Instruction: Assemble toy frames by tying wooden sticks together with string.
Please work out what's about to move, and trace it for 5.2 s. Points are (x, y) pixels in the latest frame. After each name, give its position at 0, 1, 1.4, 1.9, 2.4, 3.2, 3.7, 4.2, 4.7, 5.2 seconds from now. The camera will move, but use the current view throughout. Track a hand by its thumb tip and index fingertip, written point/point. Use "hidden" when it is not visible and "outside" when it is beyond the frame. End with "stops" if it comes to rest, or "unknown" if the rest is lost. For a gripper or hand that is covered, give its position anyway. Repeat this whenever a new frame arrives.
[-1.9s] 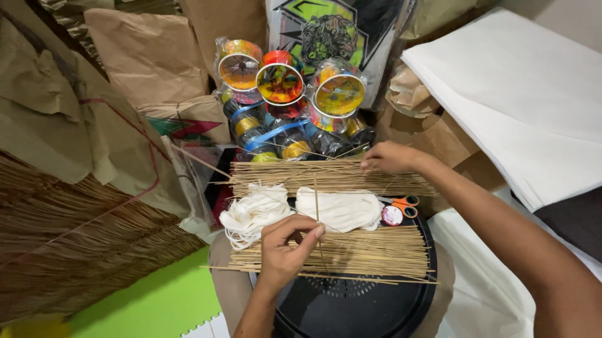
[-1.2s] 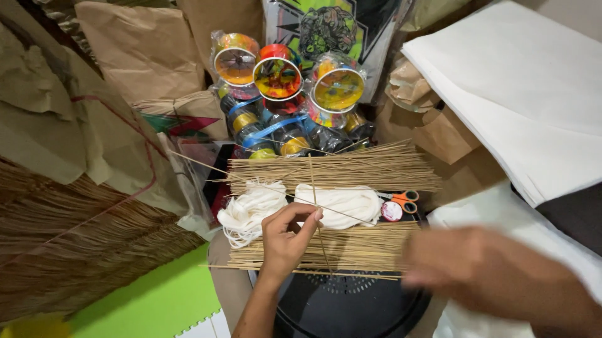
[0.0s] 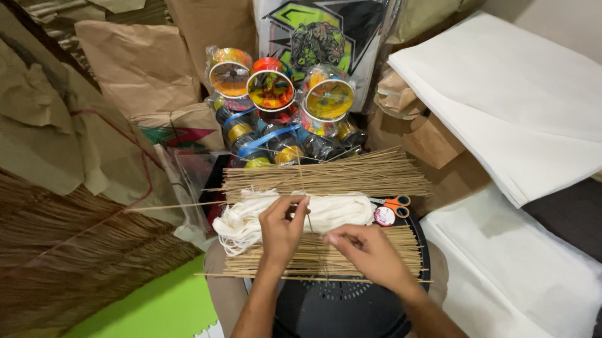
cross-shaped wooden stick frame: (307, 201) (319, 201) (318, 201) (319, 201) (327, 209) (326, 211) (318, 208) (312, 202) (320, 209) (330, 216)
left hand: (307, 200)/(308, 201) (320, 206)/(322, 208) (319, 205)/(321, 208) (320, 206)/(322, 208) (327, 214)/(329, 215) (326, 215)/(329, 217) (320, 210)/(322, 214) (314, 206)/(317, 208) (321, 211)/(322, 214) (330, 220)/(332, 222)

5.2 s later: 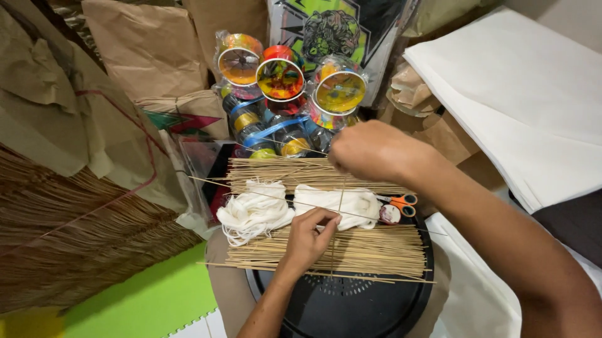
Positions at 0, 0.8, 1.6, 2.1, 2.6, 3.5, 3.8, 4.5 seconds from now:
cross-shaped wooden stick frame: (339, 214) (340, 218) (337, 218) (345, 225) (332, 211) (326, 207) (325, 203) (335, 209)
left hand: (338, 219)/(340, 220) (340, 223)/(341, 225) (337, 222)/(339, 224) (344, 230)/(347, 231) (332, 215)/(334, 218) (328, 210)/(330, 212) (324, 206)/(326, 208) (334, 213)/(336, 216)
right hand: (345, 163)/(352, 170) (349, 73)/(365, 69) (347, 212)/(346, 212) (336, 181)/(334, 180) (370, 182)/(372, 182) (326, 210)/(323, 212) (340, 216)/(330, 215) (351, 191)/(359, 193)

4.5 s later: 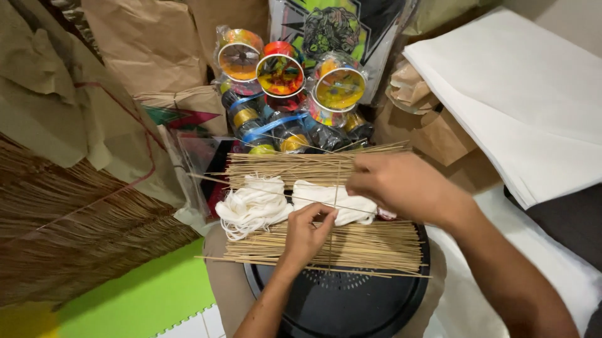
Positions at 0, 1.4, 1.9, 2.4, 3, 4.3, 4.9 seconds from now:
cross-shaped wooden stick frame: (335, 208) (338, 217) (331, 207) (328, 210) (325, 207) (340, 219) (340, 215)
left hand: (334, 212)/(336, 215) (339, 222)/(340, 223) (332, 211)/(334, 215) (329, 213)/(331, 216) (328, 212)/(328, 215) (342, 223)/(341, 226) (342, 219)/(341, 223)
right hand: (352, 190)/(360, 192) (350, 193)/(353, 196) (340, 218)/(334, 203) (328, 196)/(322, 198) (357, 237)/(352, 233) (396, 43)/(392, 45) (366, 267)/(348, 253)

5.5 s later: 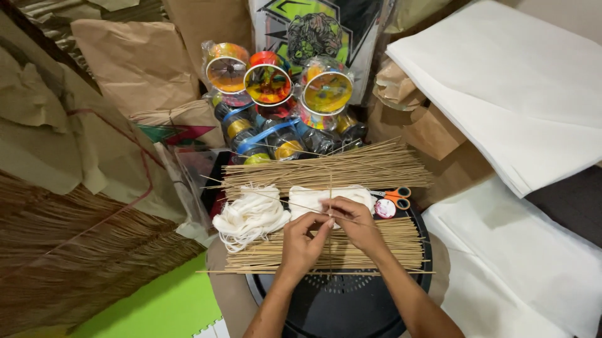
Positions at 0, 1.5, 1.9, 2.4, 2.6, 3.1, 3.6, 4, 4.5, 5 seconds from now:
cross-shaped wooden stick frame: (331, 217) (330, 215) (339, 221) (330, 215) (328, 214) (330, 219) (321, 211) (321, 212) (335, 221) (339, 226)
left hand: (331, 221)/(333, 224) (331, 220)/(333, 222) (341, 226)/(342, 226) (331, 220)/(333, 221) (330, 219)/(332, 221) (333, 221)/(334, 222) (322, 216)/(324, 217) (322, 216)/(323, 218) (338, 225)/(338, 228) (340, 229)/(339, 234)
right hand: (329, 214)/(322, 202) (347, 58)/(338, 59) (311, 60)/(290, 41) (351, 256)/(365, 256) (350, 249)/(348, 249) (309, 217)/(302, 213) (336, 228)/(329, 227) (343, 234)/(337, 232) (328, 138)/(325, 140) (317, 19)/(323, 24)

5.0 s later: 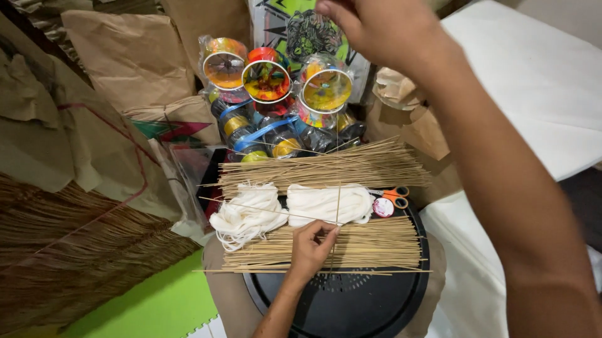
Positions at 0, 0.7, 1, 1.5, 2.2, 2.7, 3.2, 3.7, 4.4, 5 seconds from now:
cross-shaped wooden stick frame: (337, 225) (326, 218) (326, 219) (325, 224) (314, 214) (322, 215) (326, 223) (323, 222) (320, 216) (319, 215)
left hand: (338, 228)/(337, 233) (330, 223)/(331, 225) (330, 223)/(330, 224) (328, 227)/(327, 228) (317, 217)/(317, 221) (323, 221)/(323, 225) (327, 226)/(328, 232) (326, 226)/(326, 231) (322, 220)/(323, 223) (321, 219)/(322, 222)
right hand: (320, 13)/(326, 18) (343, 248)/(344, 247) (342, 233)/(338, 225) (315, 207)/(311, 205) (347, 250)/(335, 249) (350, 184)/(340, 185) (319, 48)/(308, 50) (331, 131)/(309, 107) (320, 216)/(312, 192) (324, 209)/(319, 209)

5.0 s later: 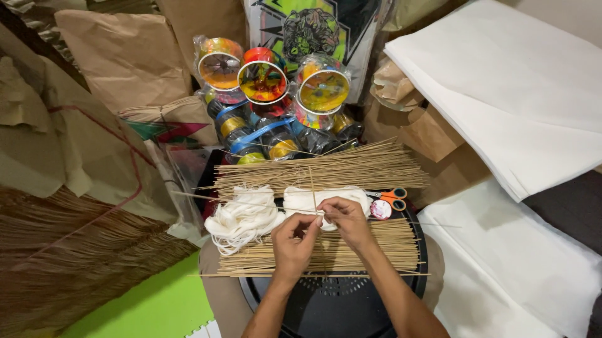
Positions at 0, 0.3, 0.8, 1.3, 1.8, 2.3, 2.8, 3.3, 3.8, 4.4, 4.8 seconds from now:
cross-shaped wooden stick frame: (317, 215) (317, 213) (324, 215) (326, 217) (325, 218) (324, 216) (323, 217) (324, 218) (327, 222) (322, 217) (321, 216)
right hand: (322, 209)/(318, 209) (326, 220)/(320, 220) (334, 216)/(328, 209) (334, 211)/(329, 210) (336, 214)/(328, 212) (331, 210)/(326, 209) (333, 229)/(328, 227) (368, 218)/(359, 213) (281, 62)/(285, 61) (315, 219)/(306, 218) (337, 228)/(334, 226)

